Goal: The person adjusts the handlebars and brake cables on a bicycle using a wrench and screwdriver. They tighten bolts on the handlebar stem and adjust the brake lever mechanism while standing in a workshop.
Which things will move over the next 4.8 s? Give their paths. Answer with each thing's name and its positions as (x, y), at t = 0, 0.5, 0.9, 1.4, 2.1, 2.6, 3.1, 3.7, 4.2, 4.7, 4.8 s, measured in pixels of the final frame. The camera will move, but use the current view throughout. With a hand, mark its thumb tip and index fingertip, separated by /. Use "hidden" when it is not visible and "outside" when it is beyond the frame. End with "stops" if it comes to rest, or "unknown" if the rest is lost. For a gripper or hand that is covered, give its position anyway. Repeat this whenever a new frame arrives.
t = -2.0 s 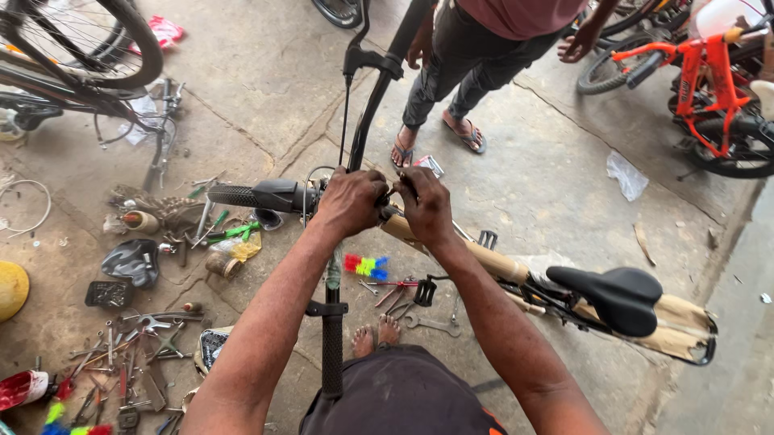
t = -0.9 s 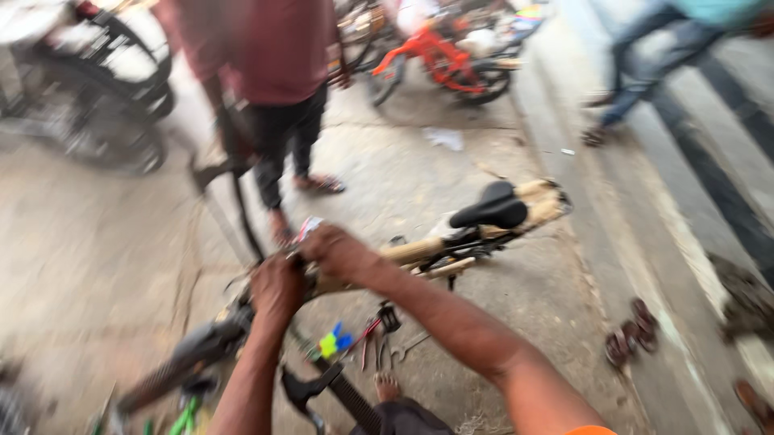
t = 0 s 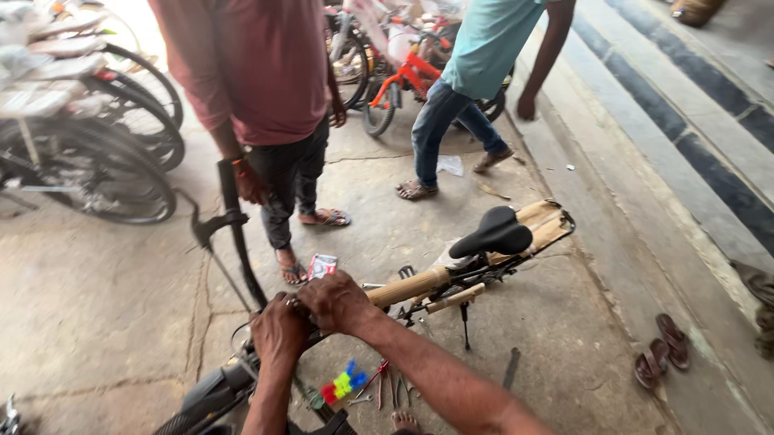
bicycle with cardboard-wrapped frame: (393, 292) (386, 290) (383, 291) (364, 302) (363, 299) (372, 301) (367, 304) (373, 298) stops
red-handled hex wrench: (293, 302) (295, 290) (293, 290) hidden hidden hidden (302, 298) (307, 289) (301, 299) stops
left hand: (300, 307)/(301, 305) (302, 304)/(301, 302) (300, 307)/(303, 302) (305, 302)/(304, 303) (301, 294)/(301, 298) (299, 297)/(293, 280) (304, 302)/(295, 282) (295, 303)/(293, 283) (305, 300)/(292, 290) (311, 301)/(297, 301) (309, 303)/(297, 302)
right hand: (311, 303)/(307, 295) (314, 302)/(308, 288) (303, 294)/(307, 291) (322, 285)/(315, 296) (316, 286)/(314, 295) (314, 298)/(318, 297) (318, 301)/(305, 291) (316, 301)/(316, 285) (306, 299)/(311, 287) stops

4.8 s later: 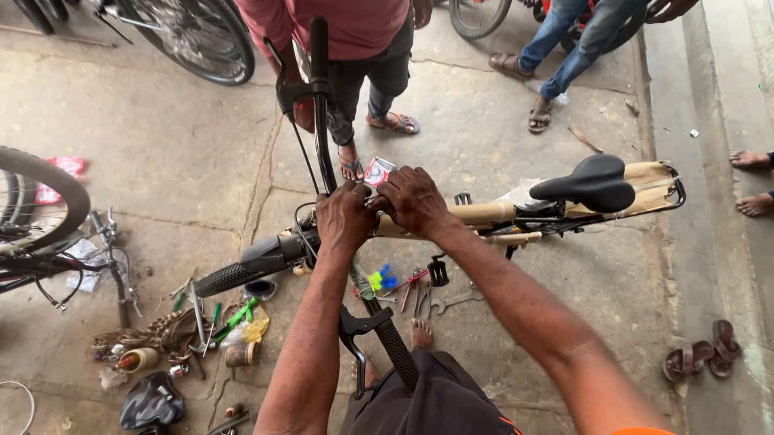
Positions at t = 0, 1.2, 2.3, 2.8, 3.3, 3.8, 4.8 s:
bicycle with cardboard-wrapped frame: (450, 216) (478, 216) (450, 218) (455, 216) (467, 222) (466, 218) (427, 258)
red-handled hex wrench: (371, 199) (393, 191) (385, 203) (390, 202) (430, 207) (430, 207) hidden
left hand: (380, 202)/(368, 198) (390, 203)/(388, 198) (380, 326)/(365, 305) (348, 334)/(341, 340) (371, 342)/(356, 348) (373, 333)/(361, 340) (411, 358)/(360, 348)
right hand: (378, 201)/(384, 193) (403, 198)/(403, 187) (387, 222)/(380, 228) (391, 220)/(382, 224) (416, 167)/(409, 183) (426, 181)/(421, 195) (394, 205)/(393, 196)

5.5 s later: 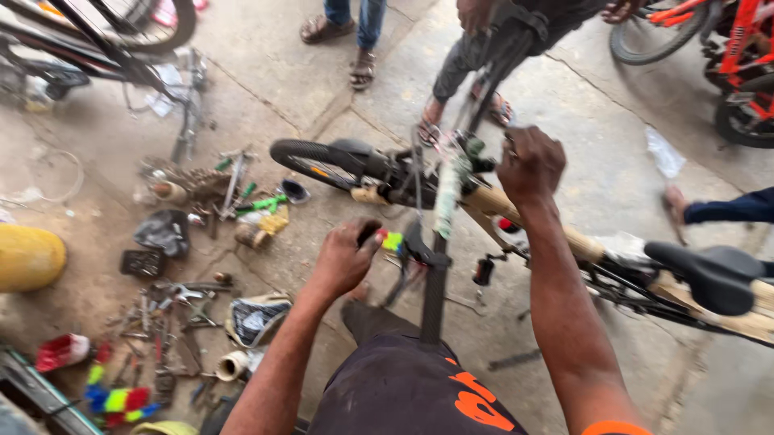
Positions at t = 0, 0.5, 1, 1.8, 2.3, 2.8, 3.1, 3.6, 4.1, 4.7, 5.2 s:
bicycle with cardboard-wrapped frame: (508, 208) (555, 176) (557, 147) (538, 119) (543, 128) (528, 108) (520, 110) (513, 110) stops
red-handled hex wrench: hidden hidden hidden (519, 100) (524, 84) stops
left hand: (382, 237)/(379, 223) (479, 181)/(489, 157) (481, 137)/(501, 113) (494, 114)/(493, 113) (502, 118)/(505, 116) (506, 108)/(518, 111) (495, 72)/(507, 59) (500, 63)/(511, 53) (515, 47)/(507, 22) (519, 42)/(504, 22) (515, 48)/(512, 40)
right hand: (509, 145)/(508, 137) (525, 125)/(529, 116) (497, 132)/(531, 102) (477, 141)/(501, 152) (465, 137)/(484, 147) (417, 131)/(472, 136) (415, 127)/(445, 133) (419, 141)/(440, 144) (406, 163)/(435, 172) (405, 165)/(436, 174) (397, 166)/(434, 177)

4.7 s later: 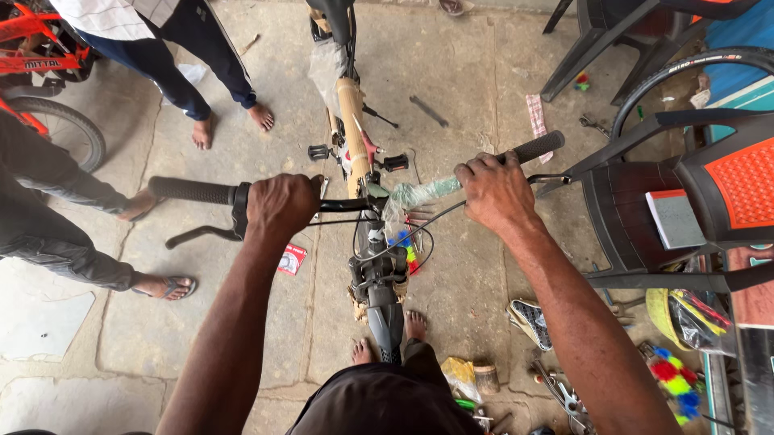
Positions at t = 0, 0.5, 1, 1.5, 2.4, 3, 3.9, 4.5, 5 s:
bicycle with cardboard-wrapped frame: (358, 157) (359, 158) (355, 150) (401, 147) (409, 147) (391, 132) (402, 126) (398, 118) (406, 113)
red-handled hex wrench: (369, 147) (369, 147) (369, 147) (369, 147) (369, 147) (369, 147) (408, 181) (413, 168) (411, 184)
left hand: (317, 179)/(298, 208) (323, 180)/(307, 192) (373, 186)/(362, 175) (371, 192)/(359, 176) (364, 207)/(341, 206) (396, 193)/(383, 199) (418, 202)/(400, 194) (409, 191)/(408, 191) (406, 198)/(390, 189)
right hand: (472, 198)/(464, 169) (477, 203)/(467, 170) (475, 207)/(463, 171) (471, 219)/(455, 181) (473, 222)/(455, 193) (419, 154)/(391, 157) (398, 167)/(396, 181) (409, 168)/(409, 177) (412, 173)/(406, 178)

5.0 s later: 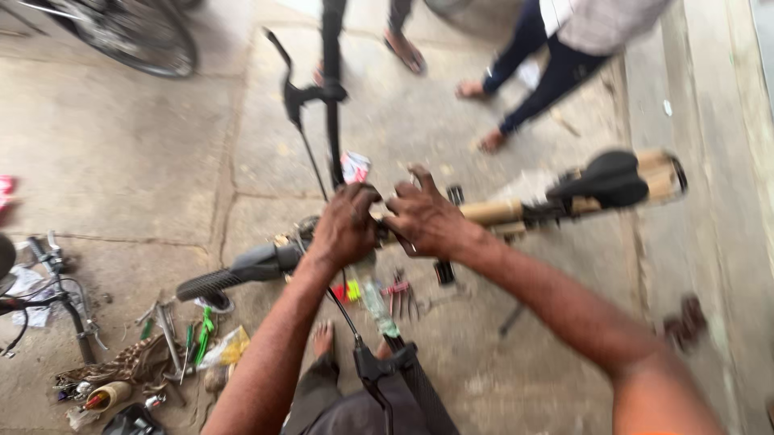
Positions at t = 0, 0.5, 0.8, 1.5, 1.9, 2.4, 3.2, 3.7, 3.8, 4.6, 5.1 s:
bicycle with cardboard-wrapped frame: (466, 215) (427, 207) (410, 195) (427, 172) (424, 169) (409, 164) (376, 168) (390, 170) (393, 173) (394, 179) (361, 158)
red-handled hex wrench: (385, 219) (403, 222) (413, 224) (437, 228) (419, 203) (406, 156) (383, 193) (385, 196) (383, 201) (388, 204) (396, 184)
left hand: (369, 213)/(377, 195) (384, 217)/(379, 189) (382, 222)/(403, 183) (387, 186)/(381, 182) (376, 183)/(376, 177) (364, 170)/(365, 169) (450, 175)/(456, 170) (466, 157)/(465, 172) (467, 157)/(467, 168) (475, 183)/(476, 185) (414, 163)/(399, 161)
right hand: (401, 224)/(395, 217) (396, 214)/(383, 197) (400, 219)/(406, 190) (426, 229)/(447, 197) (417, 217)/(425, 202) (408, 191)/(415, 180) (397, 219)/(397, 223) (373, 191)/(369, 192) (375, 189)/(374, 191) (393, 200)/(391, 205) (383, 204)/(393, 216)

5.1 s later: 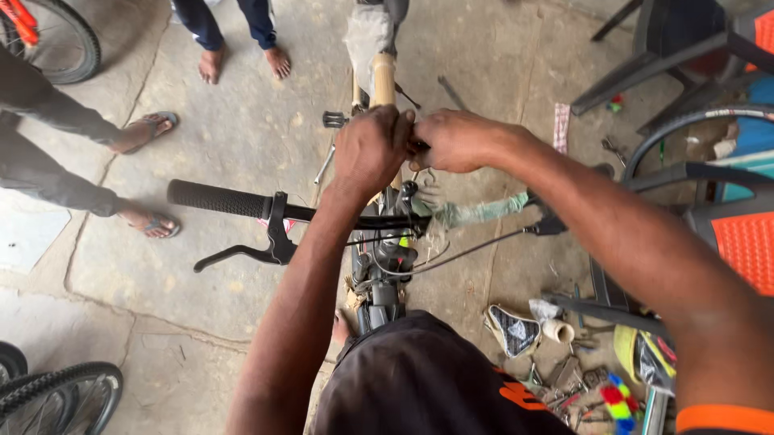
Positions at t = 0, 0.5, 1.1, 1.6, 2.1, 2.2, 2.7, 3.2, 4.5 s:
bicycle with cardboard-wrapped frame: (382, 175) (389, 164) (389, 158) (385, 158) (390, 154) (390, 154) (386, 150) (373, 167) (377, 169)
red-handled hex wrench: (417, 147) (417, 159) hidden hidden (399, 148) (399, 150) hidden hidden hidden
left hand: (410, 121)/(394, 139) (411, 150)/(395, 165) (412, 147)/(397, 163) (410, 149)/(398, 166) (423, 140)/(400, 139) (422, 137)/(402, 135) (403, 122)/(393, 124) (397, 107)/(392, 110) (386, 85)/(392, 71)
right hand: (420, 169)/(430, 164) (416, 164)/(418, 163) (405, 167)/(416, 165) (410, 161)/(416, 166) (408, 154)/(412, 160) (411, 150)/(419, 157) (413, 165)/(418, 173) (410, 171)/(426, 178) (415, 162)/(416, 158)

